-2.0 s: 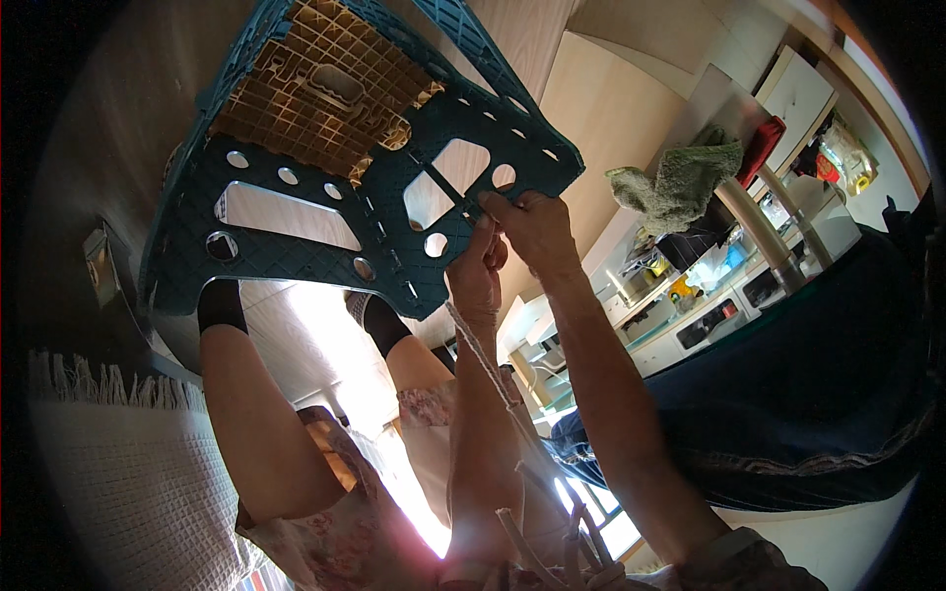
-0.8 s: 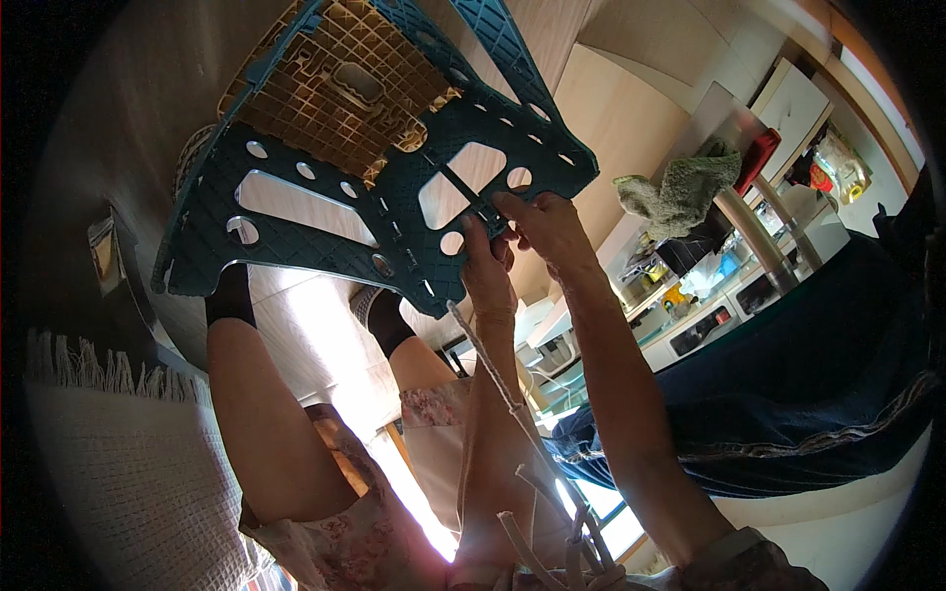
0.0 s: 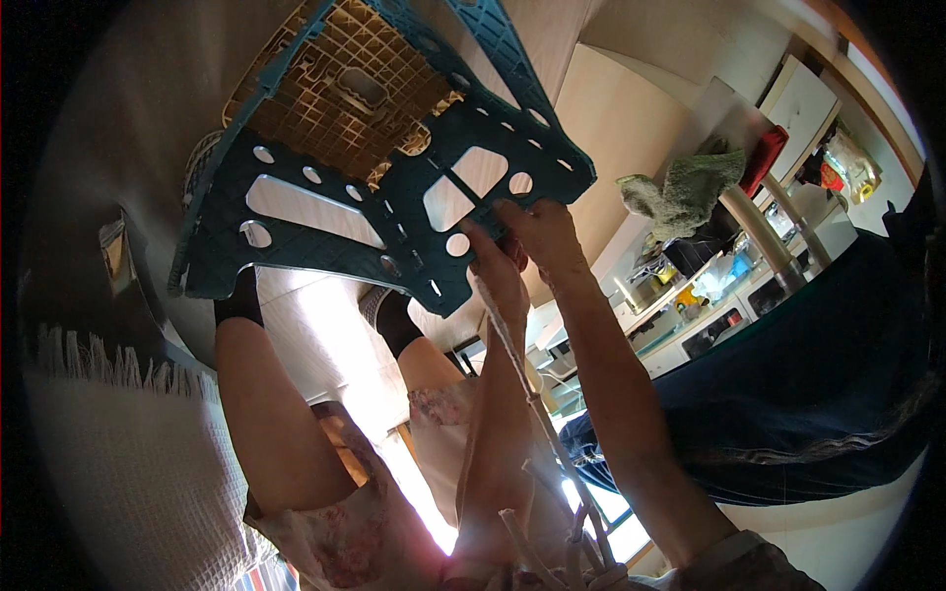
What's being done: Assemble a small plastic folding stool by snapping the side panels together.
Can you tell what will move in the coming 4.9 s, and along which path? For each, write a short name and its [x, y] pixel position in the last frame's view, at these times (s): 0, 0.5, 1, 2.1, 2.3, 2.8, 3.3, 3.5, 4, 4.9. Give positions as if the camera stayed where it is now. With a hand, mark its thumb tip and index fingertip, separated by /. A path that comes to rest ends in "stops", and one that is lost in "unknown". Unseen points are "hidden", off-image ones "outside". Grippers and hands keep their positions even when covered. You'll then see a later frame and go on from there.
teal and yellow plastic folding stool: [380, 148] [408, 123] [412, 120] [406, 121] [410, 122] [395, 125] [462, 112] [466, 101] [447, 103] [456, 96]
left hand: [460, 225]/[496, 237] [493, 210]/[508, 214] [455, 207]/[493, 202] [456, 219]/[472, 228] [464, 220]/[478, 227] [468, 225]/[477, 217] [473, 254]/[475, 233] [457, 260]/[459, 243] [404, 330]/[380, 302] [459, 338]/[416, 306]
right hand: [499, 203]/[507, 221] [498, 198]/[499, 219] [503, 180]/[500, 205] [492, 186]/[490, 199] [494, 184]/[488, 190] [495, 190]/[492, 201] [490, 185]/[473, 190] [501, 181]/[470, 185] [465, 200]/[453, 207] [467, 195]/[446, 203]

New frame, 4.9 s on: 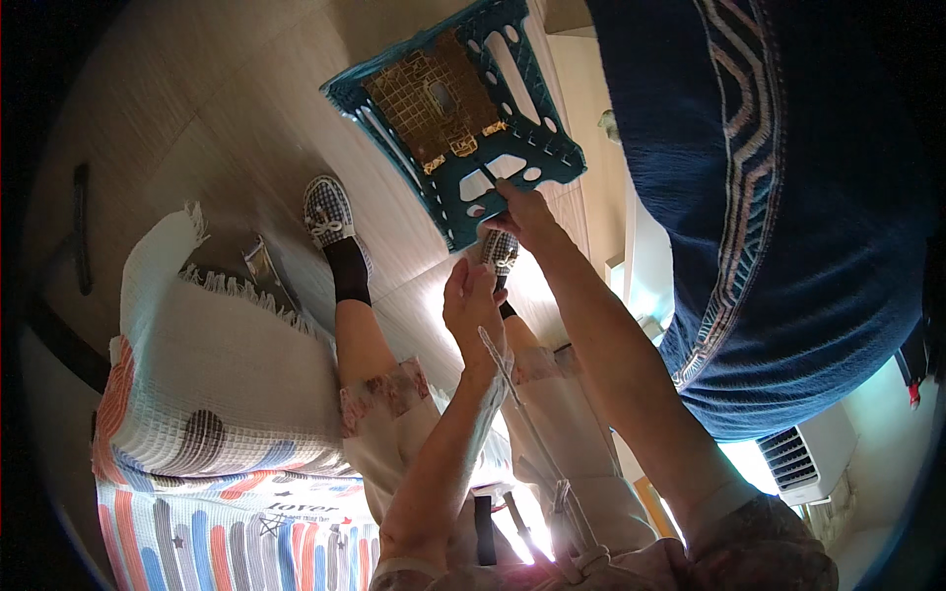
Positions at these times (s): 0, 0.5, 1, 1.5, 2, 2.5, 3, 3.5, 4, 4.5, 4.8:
teal and yellow plastic folding stool: [461, 118] [453, 118] [448, 111] [323, 80] [358, 67] [328, 77] [414, 143] [448, 158] [441, 151] [440, 150] [433, 149]
left hand: [484, 272]/[463, 263] [486, 278]/[462, 271] [494, 273]/[474, 261] [496, 264]/[489, 252] [496, 258]/[483, 245] [500, 255]/[492, 239] [505, 282]/[489, 272] [482, 268]/[452, 264] [488, 261]/[470, 250] [468, 265]/[445, 258] [454, 249]/[423, 246]
right hand: [495, 183]/[486, 195] [497, 222]/[480, 191] [472, 214]/[458, 198] [318, 123]/[336, 112] [447, 49]/[438, 39] [391, 45]/[385, 33] [549, 171]/[530, 157] [546, 205]/[529, 201] [456, 145]/[495, 91] [451, 146]/[490, 94] [477, 127]/[497, 94]

